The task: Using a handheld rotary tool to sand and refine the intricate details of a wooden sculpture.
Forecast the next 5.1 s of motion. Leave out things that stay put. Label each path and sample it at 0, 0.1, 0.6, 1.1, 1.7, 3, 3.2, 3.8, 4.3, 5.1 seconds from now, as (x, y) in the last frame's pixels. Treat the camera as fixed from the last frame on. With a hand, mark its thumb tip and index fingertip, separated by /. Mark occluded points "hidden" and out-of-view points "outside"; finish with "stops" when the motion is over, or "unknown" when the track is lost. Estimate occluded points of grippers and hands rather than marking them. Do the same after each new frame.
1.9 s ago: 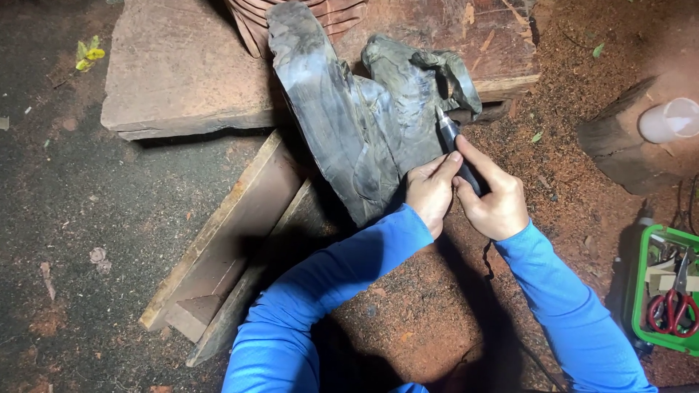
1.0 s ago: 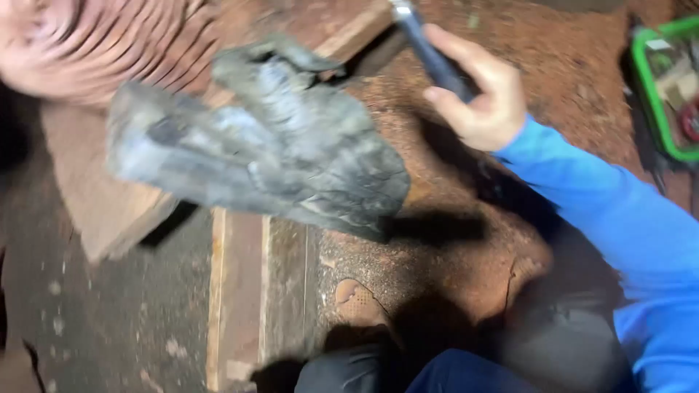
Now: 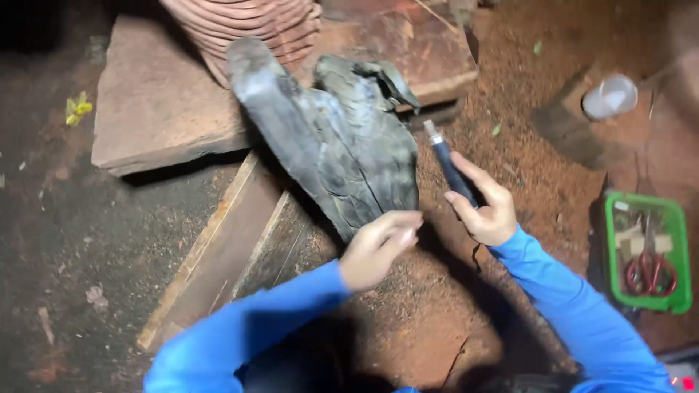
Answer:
black handheld rotary tool: (452, 172) (462, 151) (424, 139) (410, 127) stops
left hand: (408, 231)/(418, 217) (425, 186)/(436, 177) (425, 121)/(427, 120) (407, 105)/(416, 111) (399, 97)/(412, 107) (402, 98)/(414, 105) (405, 97)/(416, 105) (406, 98)/(416, 104) (394, 102)/(412, 115) (397, 102)/(413, 114)
right hand: (447, 194)/(453, 159) (455, 176)/(465, 135) (423, 164)/(418, 128) (409, 156)/(413, 105) (409, 141)/(409, 94) (404, 142)/(407, 96) (405, 141)/(408, 96) (405, 141)/(410, 96) (405, 137)/(414, 95) (399, 131)/(408, 96)

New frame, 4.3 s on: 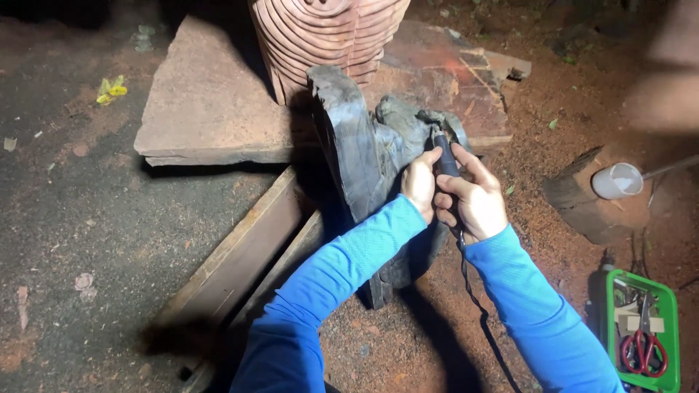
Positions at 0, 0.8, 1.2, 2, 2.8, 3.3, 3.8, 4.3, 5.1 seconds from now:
black handheld rotary tool: (447, 169) (443, 169) (443, 167) (443, 167) (439, 164) (440, 164) (439, 164) (437, 163) (436, 184)
left hand: (437, 147)/(448, 161) (440, 147)/(450, 161) (434, 148)/(447, 162) (437, 151)/(448, 160) (435, 149)/(447, 162) (434, 151)/(448, 165) (433, 148)/(447, 161) (431, 149)/(446, 163) (436, 165)/(445, 176)
right hand: (442, 180)/(456, 145) (439, 174)/(451, 144) (439, 174)/(450, 143) (439, 181)/(454, 147) (437, 181)/(448, 145) (439, 181)/(448, 145) (439, 180)/(447, 144) (437, 180)/(444, 145) (430, 212)/(441, 165)

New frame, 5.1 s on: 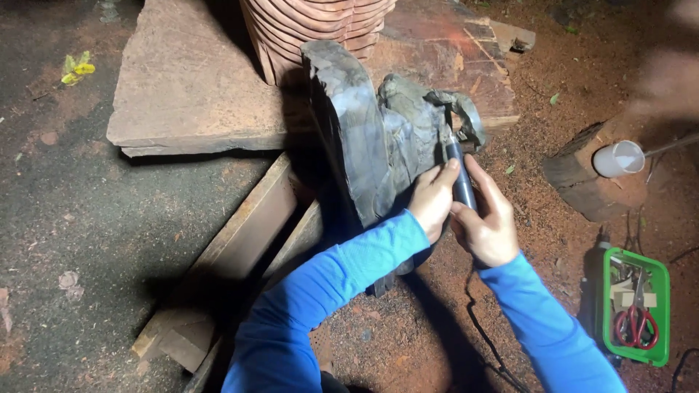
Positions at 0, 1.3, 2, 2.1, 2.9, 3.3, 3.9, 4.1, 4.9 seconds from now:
black handheld rotary tool: (461, 178) (467, 159) (465, 162) (466, 162) (545, 230) (487, 201) (492, 135) (496, 127) (489, 133)
left hand: (463, 158)/(470, 168) (469, 146)/(470, 154) (467, 146)/(471, 154) (469, 146)/(473, 153) (517, 173)/(544, 180) (457, 170)/(489, 161) (452, 125)/(472, 113) (445, 119)/(469, 113) (447, 124)/(466, 111)
right hand: (454, 208)/(467, 157) (461, 184)/(479, 142) (461, 179)/(477, 138) (462, 180)/(478, 138) (513, 263)/(550, 217) (482, 236)/(478, 208) (491, 152)/(488, 120) (473, 144)/(475, 118) (461, 140)/(456, 121)

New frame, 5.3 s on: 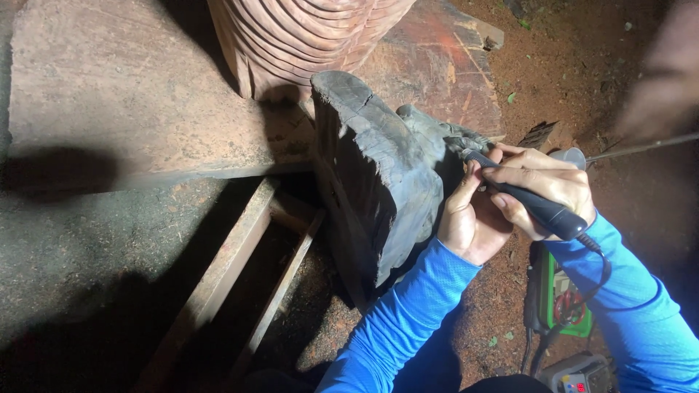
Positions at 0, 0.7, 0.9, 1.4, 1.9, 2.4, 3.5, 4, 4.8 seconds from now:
black handheld rotary tool: (526, 196) (547, 185) (550, 185) (547, 182) (554, 185) (544, 198) (547, 195) (569, 185) (569, 182)
left hand: (476, 165)/(500, 153) (488, 161)/(506, 150) (488, 160)/(508, 154) (487, 157)/(510, 148) (493, 161)/(514, 154) (492, 169)/(513, 160) (492, 168)/(510, 159) (503, 160)/(524, 157) (501, 158)/(524, 150)
right hand: (493, 199)/(489, 178) (519, 192)/(512, 167) (522, 190)/(514, 168) (520, 189)/(514, 166) (529, 193)/(520, 172) (514, 198)/(513, 180) (516, 196)/(514, 176) (541, 190)/(534, 166) (542, 189)/(533, 163)

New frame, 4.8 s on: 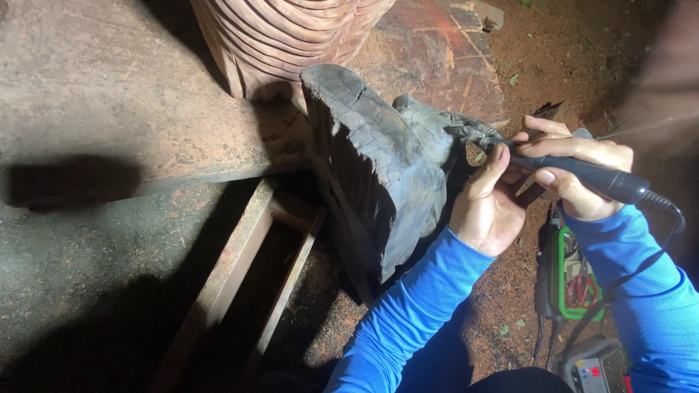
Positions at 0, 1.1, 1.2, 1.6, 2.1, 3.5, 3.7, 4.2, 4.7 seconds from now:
black handheld rotary tool: (570, 171) (528, 183) (522, 185) (536, 184) (538, 186) (558, 184) (557, 178) (552, 173) (553, 171)
left hand: (498, 149)/(522, 140) (477, 160)/(497, 142) (476, 165)/(493, 141) (482, 163)/(500, 145) (480, 159)/(504, 146) (512, 174)/(536, 156) (506, 166)/(532, 154) (502, 166)/(524, 166) (505, 165)/(522, 156)
right hand: (541, 180)/(532, 152) (498, 192)/(494, 172) (492, 190)/(489, 175) (503, 190)/(497, 171) (505, 191)/(502, 174) (574, 215)/(546, 168) (565, 204)/(534, 159) (567, 197)/(533, 153) (575, 194)/(535, 155)

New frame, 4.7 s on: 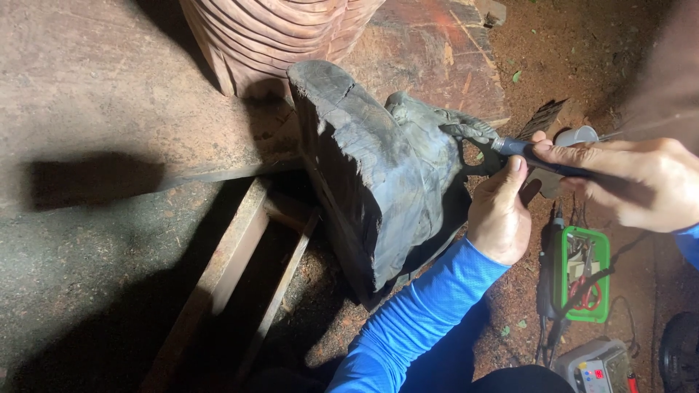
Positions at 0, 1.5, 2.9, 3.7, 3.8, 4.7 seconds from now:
black handheld rotary tool: (568, 168) (503, 199) stops
left hand: (517, 163)/(535, 153) (496, 190)/(524, 174) (492, 186)/(530, 167) (489, 182)/(533, 165) (486, 180)/(534, 163) (494, 186)/(532, 165)
right hand: (591, 192)/(549, 151) (498, 231)/(512, 188) (495, 224)/(507, 178) (493, 221)/(501, 176) (493, 220)/(500, 174) (499, 224)/(505, 182)

